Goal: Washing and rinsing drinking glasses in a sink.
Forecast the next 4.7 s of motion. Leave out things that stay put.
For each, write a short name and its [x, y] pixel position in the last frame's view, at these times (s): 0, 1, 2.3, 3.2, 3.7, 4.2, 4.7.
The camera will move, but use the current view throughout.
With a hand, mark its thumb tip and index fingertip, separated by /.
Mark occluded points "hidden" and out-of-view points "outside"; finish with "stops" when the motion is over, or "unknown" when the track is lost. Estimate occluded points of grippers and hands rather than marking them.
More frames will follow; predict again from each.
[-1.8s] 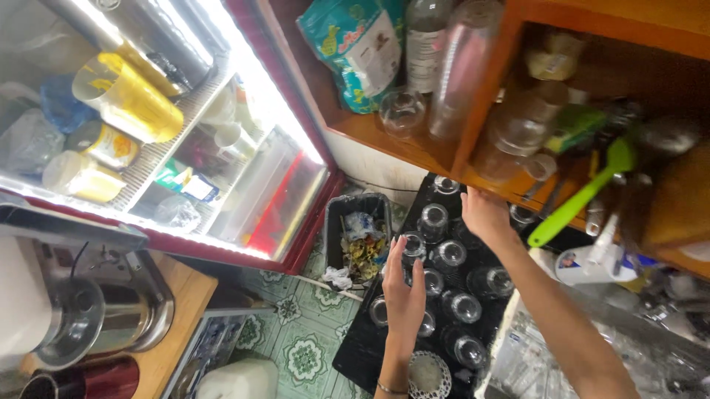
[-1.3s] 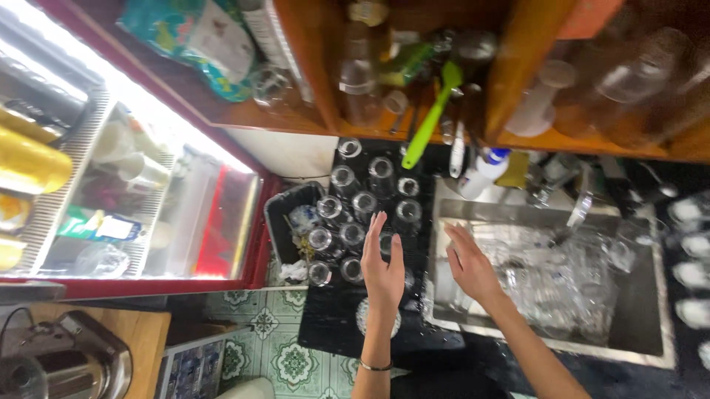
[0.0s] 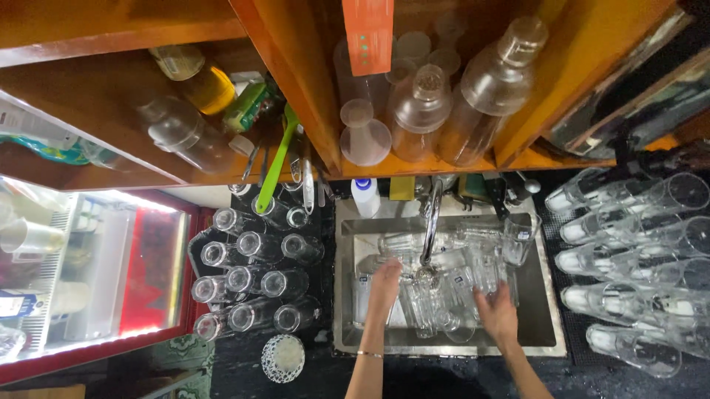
tall clear drinking glass: hidden [419, 268] [424, 277] [405, 264] [413, 276] [424, 275] [415, 280]
left hand: [401, 266]/[400, 260] [434, 286]/[409, 258] [438, 291]/[423, 265] [408, 271]/[392, 257] [393, 272]/[409, 267] [409, 287]/[421, 286] [397, 292]/[407, 285]
right hand: [475, 292]/[499, 283] [412, 217]/[411, 217] [431, 243]/[427, 228] [410, 251]/[408, 250] [401, 288]/[412, 261] [408, 293]/[431, 257] [402, 292]/[415, 264]

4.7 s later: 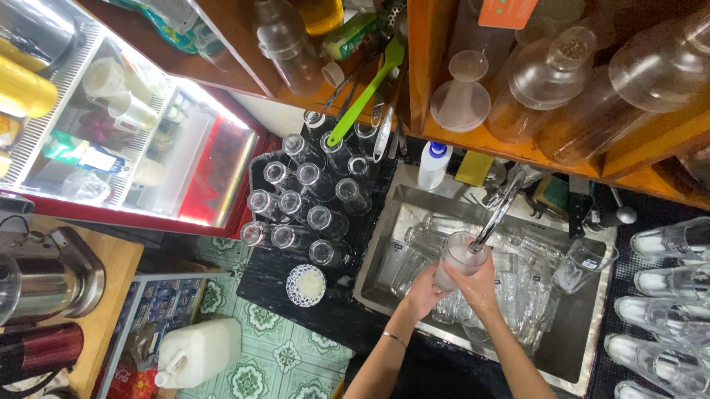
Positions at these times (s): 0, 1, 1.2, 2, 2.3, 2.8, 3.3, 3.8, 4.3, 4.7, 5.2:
tall clear drinking glass: [459, 260] [465, 260] [455, 257] [468, 258] [469, 265] [467, 281] [441, 277] [436, 291] [434, 310] [401, 283] [361, 188]
left hand: [435, 265]/[447, 263] [453, 268]/[444, 257] [453, 274]/[438, 254] [460, 235]/[469, 235] [464, 236]/[478, 245] [462, 258]/[471, 274] [431, 254]/[453, 271] [422, 273]/[444, 281] [422, 284]/[445, 293] [399, 296]/[402, 286] [311, 275]/[323, 255]
right hand: [444, 266]/[467, 244] [457, 257]/[492, 238] [450, 256]/[484, 234] [462, 193]/[475, 178] [462, 193]/[472, 200] [487, 196]/[476, 202] [491, 198]/[479, 202] [467, 274]/[464, 265] [424, 345]/[441, 306] [407, 318]/[428, 297] [375, 216]/[380, 211]

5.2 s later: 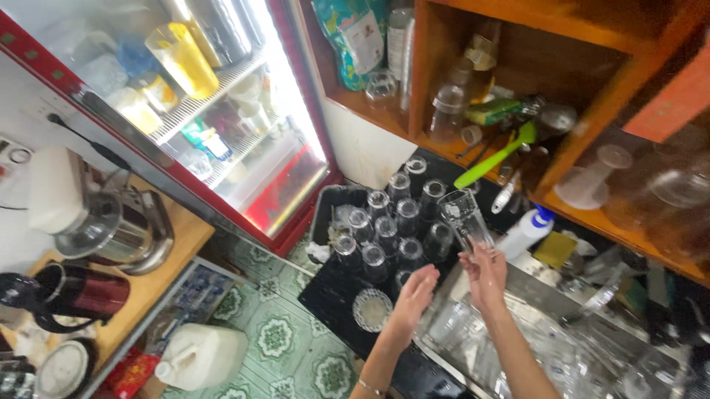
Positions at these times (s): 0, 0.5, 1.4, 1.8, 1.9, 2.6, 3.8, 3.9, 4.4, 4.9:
tall clear drinking glass: [467, 223] [464, 190] [444, 176] [438, 171] [438, 171] [447, 162] [447, 162] [447, 162] [447, 162] hidden
tall clear drinking glass: hidden hidden hidden hidden hidden hidden [450, 307] [447, 315] [468, 286] [540, 316]
left hand: [426, 278]/[430, 268] [416, 227]/[420, 219] [400, 191]/[409, 189] [395, 187]/[405, 186] [394, 185]/[404, 184] [390, 190]/[398, 188] [442, 267]/[449, 258] [433, 268]/[439, 261] [460, 269]/[461, 260] [541, 337]/[526, 309]
right hand: [478, 249]/[481, 247] [470, 202]/[476, 200] [492, 153]/[473, 146] [493, 145]/[473, 139] [489, 145]/[465, 139] [453, 173]/[462, 163] [454, 297]/[464, 284] [451, 300]/[460, 290] [474, 291]/[477, 293] [575, 324]/[571, 318]

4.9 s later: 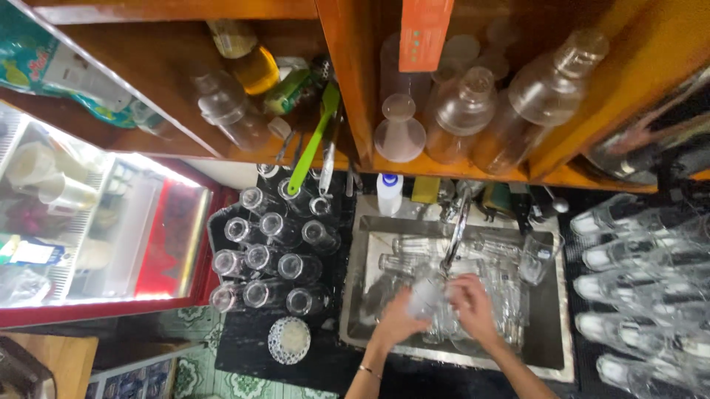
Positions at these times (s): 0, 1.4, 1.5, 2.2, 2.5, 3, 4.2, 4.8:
tall clear drinking glass: [426, 296] [435, 283] [434, 283] [433, 275] [433, 275] [434, 272] [436, 269] [443, 268]
left hand: [431, 320]/[415, 292] [440, 308]/[423, 281] [440, 308]/[423, 281] [438, 303]/[423, 275] [437, 303]/[422, 275] [437, 300]/[423, 275] [440, 296]/[425, 271] [446, 296]/[430, 266]
right hand: [456, 290]/[451, 285] [423, 210]/[427, 225] [422, 210]/[427, 226] [422, 212]/[426, 225] [422, 213]/[426, 228] [423, 254]/[424, 217] [420, 217]/[431, 228] [421, 213]/[428, 226]

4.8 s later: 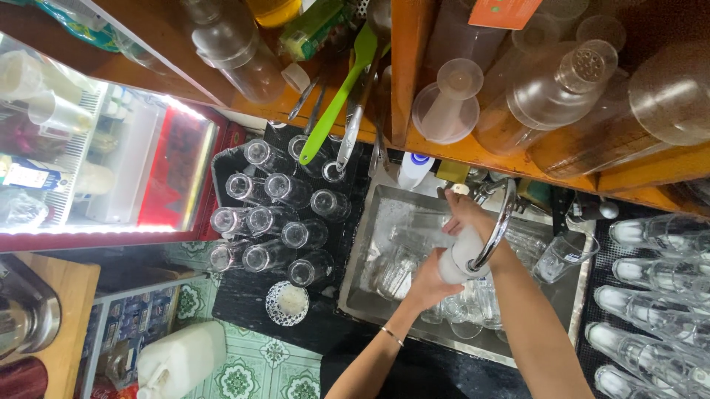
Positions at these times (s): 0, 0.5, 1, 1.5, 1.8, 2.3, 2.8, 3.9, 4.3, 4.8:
tall clear drinking glass: [464, 257] [465, 258] [466, 267] [444, 262] [453, 268] [485, 271] [513, 287] [495, 293] [484, 305] [429, 327]
left hand: [463, 289]/[449, 253] [465, 288]/[452, 253] [474, 298]/[472, 270] [448, 277]/[431, 265] [446, 257]/[447, 257] [465, 251]/[466, 249] [471, 218]/[458, 208] [476, 213]/[480, 203] [446, 260]/[454, 247] [437, 284]/[414, 275]
right hand: [447, 189]/[451, 202] [457, 199]/[455, 189] [461, 274]/[471, 252] [450, 246]/[440, 249] [478, 245]/[455, 241] [522, 262]/[496, 257] [545, 278]/[520, 267] [531, 281]/[496, 273] [516, 280]/[481, 275] [425, 320]/[426, 304]

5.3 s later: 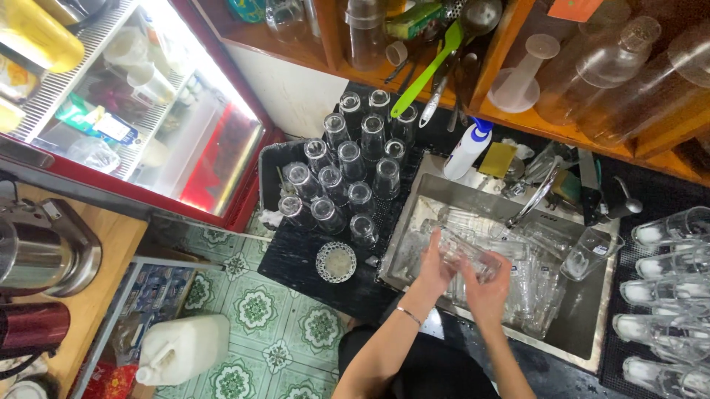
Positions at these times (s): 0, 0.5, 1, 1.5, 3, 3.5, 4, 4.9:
tall clear drinking glass: [463, 254] [456, 244] [439, 251] [457, 260] [445, 244] [438, 226] [443, 218] [455, 184]
left hand: [435, 230]/[446, 236] [423, 238]/[420, 241] [415, 228]/[424, 232] [421, 244]/[430, 248] [386, 257]/[400, 250] [363, 232]/[374, 223] [351, 224]/[365, 214] [378, 126]/[369, 113]
right hand: [465, 263]/[489, 253] [452, 246]/[479, 240] [437, 255]/[465, 242] [459, 268]/[486, 255] [440, 257]/[466, 233] [432, 236]/[460, 220] [438, 225]/[470, 219] [450, 194]/[479, 187]

